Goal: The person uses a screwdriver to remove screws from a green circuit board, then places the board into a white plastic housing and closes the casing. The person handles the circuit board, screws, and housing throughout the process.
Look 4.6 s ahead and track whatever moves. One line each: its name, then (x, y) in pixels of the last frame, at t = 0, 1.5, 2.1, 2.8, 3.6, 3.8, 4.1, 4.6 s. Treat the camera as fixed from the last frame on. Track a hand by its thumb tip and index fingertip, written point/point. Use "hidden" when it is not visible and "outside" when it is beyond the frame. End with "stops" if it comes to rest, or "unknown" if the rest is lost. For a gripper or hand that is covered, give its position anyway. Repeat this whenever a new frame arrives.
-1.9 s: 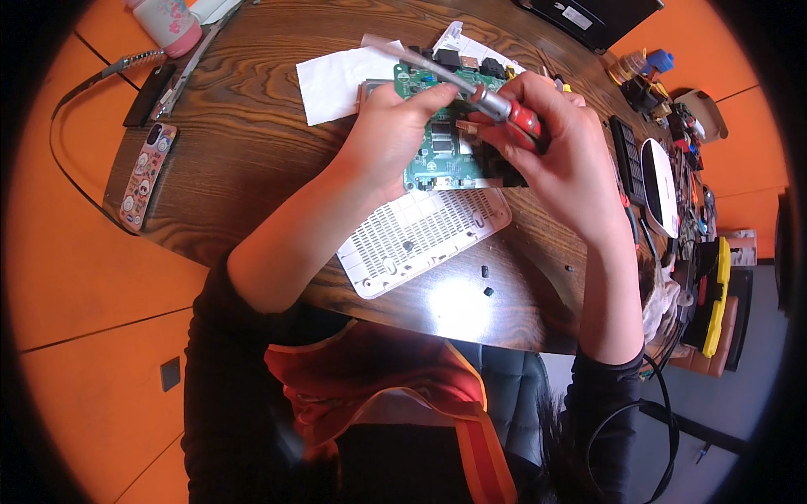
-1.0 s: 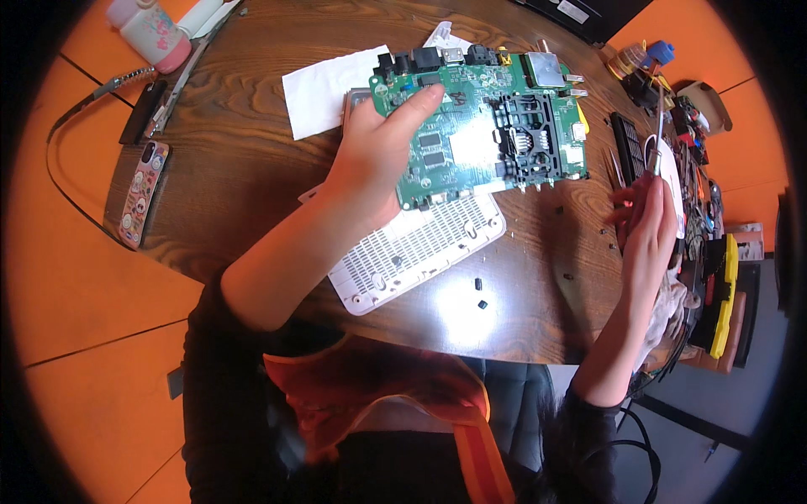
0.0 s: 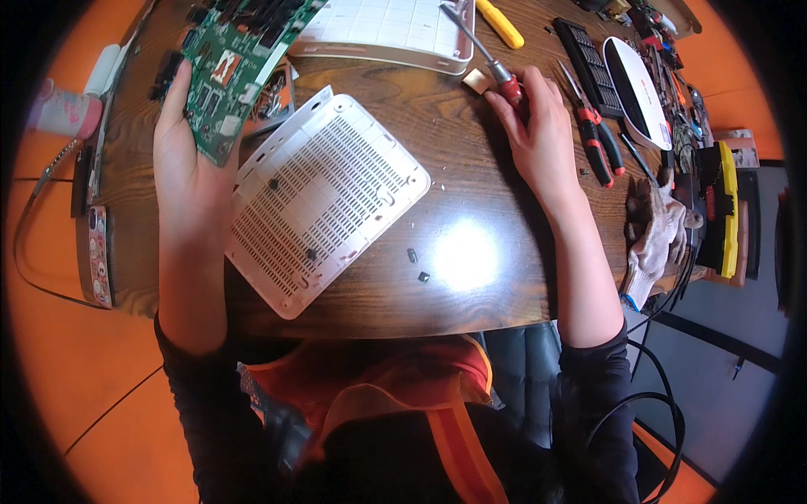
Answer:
green circuit board: (240, 57) (282, 23) (375, 82) (528, 26) outside (600, 4) (608, 6) (284, 139)
red-handled screwdriver: (497, 73) (546, 112) (544, 125) (540, 144) stops
white vented housing base: (323, 202) (323, 202) (323, 202) (323, 202) (375, 130) (483, 107) (451, 127) (81, 358)
left hand: (233, 91)/(211, 55) (190, 50)/(219, 37) (177, 62)/(303, 26) (194, 254)/(182, 197) (276, 75)/(262, 69) (458, 64)/(487, 27) (304, 24)/outside (108, 376)/(113, 368)
right hand: (492, 98)/(509, 90) (538, 129)/(556, 123) (535, 74)/(496, 53) (633, 108)/(672, 101) (600, 56)/(608, 59) (598, 59)/(600, 60) (601, 60)/(600, 60) (394, 179)/(384, 161)

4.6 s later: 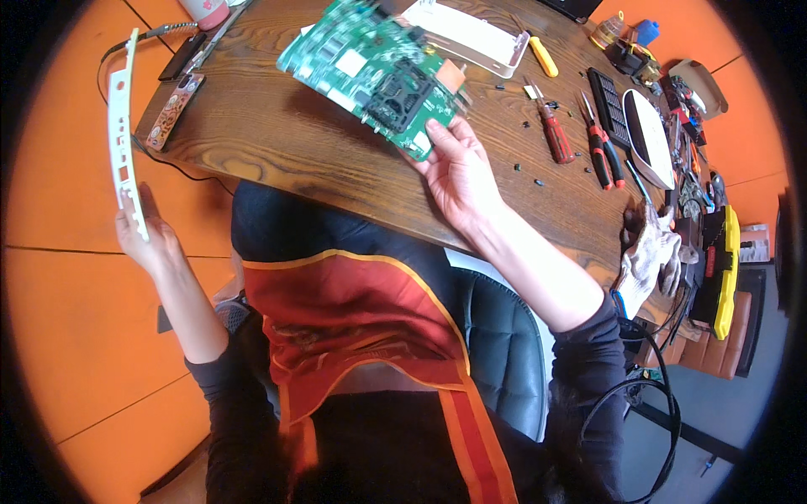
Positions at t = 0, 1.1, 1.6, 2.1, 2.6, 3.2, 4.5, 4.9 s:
green circuit board: (376, 78) (517, 233) (513, 236) (509, 236) (549, 209) (492, 196) (389, 200) (384, 207)
white vented housing base: (126, 139) (381, 156) (381, 156) (381, 156) (380, 153) (382, 193) (341, 205) (356, 148)
left hand: (121, 194)/(129, 192) (285, 128)/(283, 100) (330, 234)/(332, 215) (327, 237)/(331, 214) (324, 212)/(320, 183) (348, 258)/(350, 237) (327, 238)/(332, 220) (319, 241)/(327, 222)
right hand: (445, 116)/(441, 107) (574, 250)/(580, 234) (564, 267)/(590, 231) (537, 284)/(561, 215) (565, 264)/(622, 207) (525, 262)/(588, 200) (435, 244)/(474, 175) (430, 253)/(464, 184)

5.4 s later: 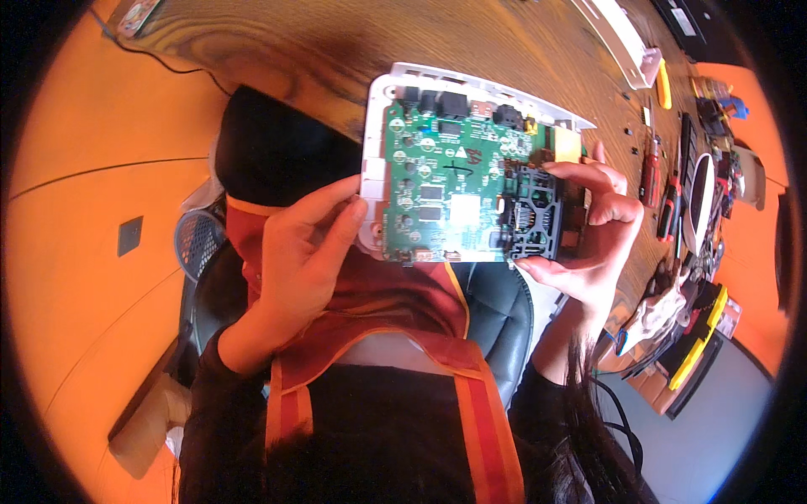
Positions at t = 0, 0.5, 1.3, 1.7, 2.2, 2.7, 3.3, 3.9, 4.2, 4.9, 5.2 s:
green circuit board: (477, 180) (482, 172) (470, 168) (467, 167) (462, 164) (460, 164) (458, 160) (497, 218) (514, 245) (503, 260) (494, 269)
white vented housing base: (381, 157) (394, 162) (374, 159) (360, 157) (353, 155) (347, 159) (340, 151) (410, 267) (445, 311) (419, 210) (433, 219)
left hand: (362, 208)/(373, 174) (366, 209)/(381, 177) (361, 209)/(373, 177) (355, 209)/(369, 183) (336, 202)/(358, 184) (361, 208)/(379, 182) (365, 196)/(386, 176) (460, 320)/(473, 275) (421, 310)/(443, 269) (489, 335)/(506, 288) (482, 359)/(501, 312)
right hand: (512, 259)/(591, 211) (516, 260)/(595, 210) (508, 247)/(584, 206) (505, 241)/(578, 201) (594, 219)/(635, 151) (571, 223)/(572, 190) (555, 236)/(552, 210) (506, 299)/(530, 304) (532, 314)/(564, 272) (529, 336)/(590, 275) (496, 335)/(554, 267)

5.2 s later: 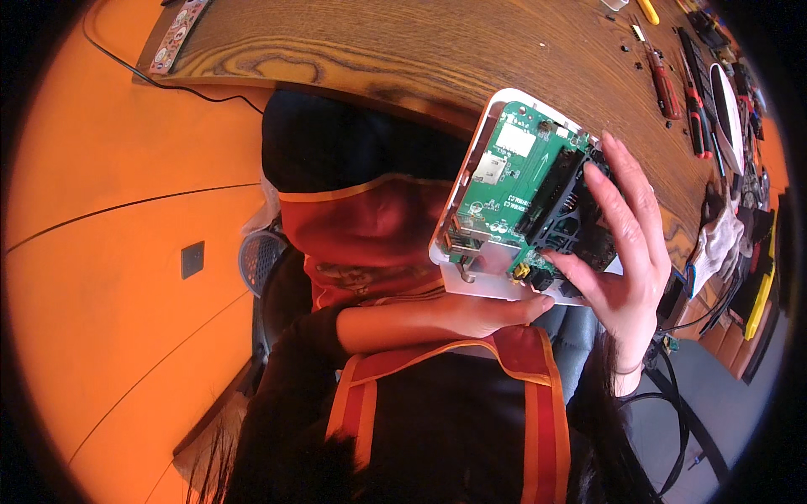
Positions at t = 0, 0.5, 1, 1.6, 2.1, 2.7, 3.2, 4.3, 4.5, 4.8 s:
green circuit board: (536, 202) (541, 204) (536, 211) (535, 208) (536, 208) (545, 214) (536, 223) (544, 194) (523, 207) (516, 232)
white vented housing base: (469, 170) (474, 172) (469, 176) (467, 178) (486, 176) (499, 176) (484, 185) (572, 112) (541, 130) (527, 181)
left hand: (546, 306)/(557, 254) (548, 316)/(562, 263) (547, 318)/(562, 261) (544, 305)/(556, 249) (558, 303)/(561, 244) (555, 312)/(564, 235) (543, 319)/(558, 259) (404, 242)/(442, 163) (433, 220)/(441, 174) (432, 236)/(434, 175)
right hand: (549, 262)/(583, 170) (563, 263)/(566, 205) (559, 258)/(554, 212) (557, 255)/(551, 211) (565, 248)/(561, 205) (556, 260)/(569, 216) (549, 273)/(563, 235) (633, 219)/(648, 184) (623, 230)/(642, 189) (607, 248)/(647, 201)

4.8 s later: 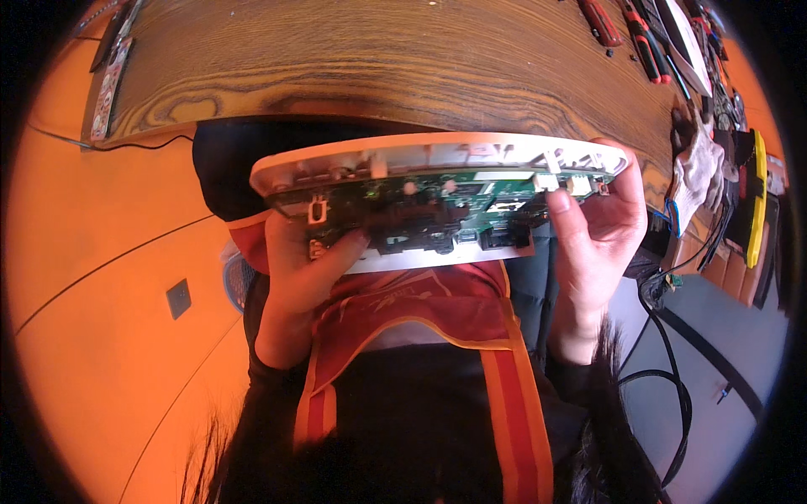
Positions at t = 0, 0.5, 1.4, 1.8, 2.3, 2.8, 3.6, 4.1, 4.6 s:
green circuit board: (435, 212) (426, 243) (483, 184) (481, 187) (396, 164) (400, 169) (383, 101) (436, 47) (436, 47)
white vented housing base: (435, 154) (430, 212) (491, 112) (484, 104) (388, 55) (395, 64) (516, 108) (545, 65) (545, 65)
left hand: (357, 234)/(345, 172) (333, 251)/(317, 217) (378, 205)/(391, 165) (366, 186)/(387, 183) (265, 172)/(304, 148) (264, 177)/(295, 153) (285, 152)/(277, 84) (310, 70)/(292, 25) (307, 72)/(280, 29)
right hand: (547, 206)/(589, 142) (518, 246)/(575, 175) (580, 182)/(577, 135) (578, 181)/(573, 133) (585, 219)/(585, 108) (532, 201)/(539, 130) (559, 146)/(545, 110) (732, 185)/(726, 149) unknown

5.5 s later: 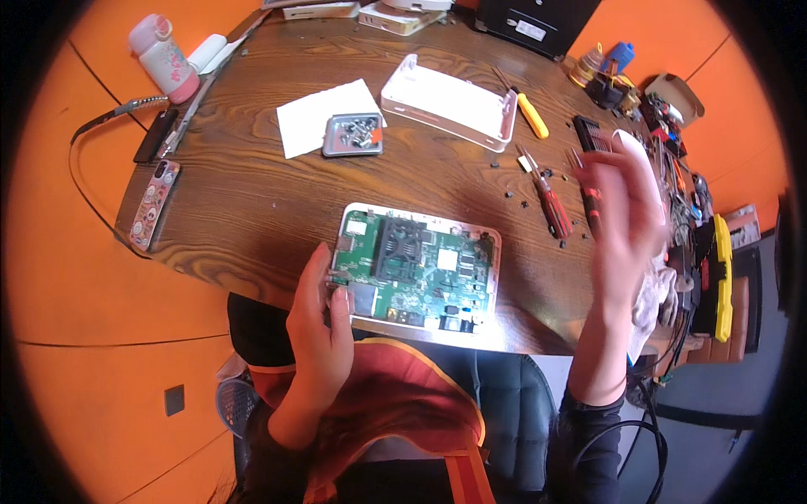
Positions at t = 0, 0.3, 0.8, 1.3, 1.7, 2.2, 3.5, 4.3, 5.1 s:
white housing top cover: (449, 105) (449, 105) (471, 110) (531, 74) (456, 95) (400, 61) (477, 175) (445, 221) (432, 259)
left hand: (338, 289)/(324, 250) (344, 292)/(333, 253) (335, 299)/(327, 258) (297, 175)/(303, 140) (365, 87)/(372, 93) (327, 74)/(344, 71) (417, 135)/(417, 105) (366, 183)/(385, 173) (379, 207)/(389, 184)
right hand: (605, 185)/(609, 153) (513, 157)/(504, 131) (529, 152)/(526, 143) (587, 138)/(589, 126) (553, 159)/(551, 138) (561, 193)/(568, 178) (538, 162)/(559, 132) (508, 185)/(519, 140) (580, 257)/(534, 201)

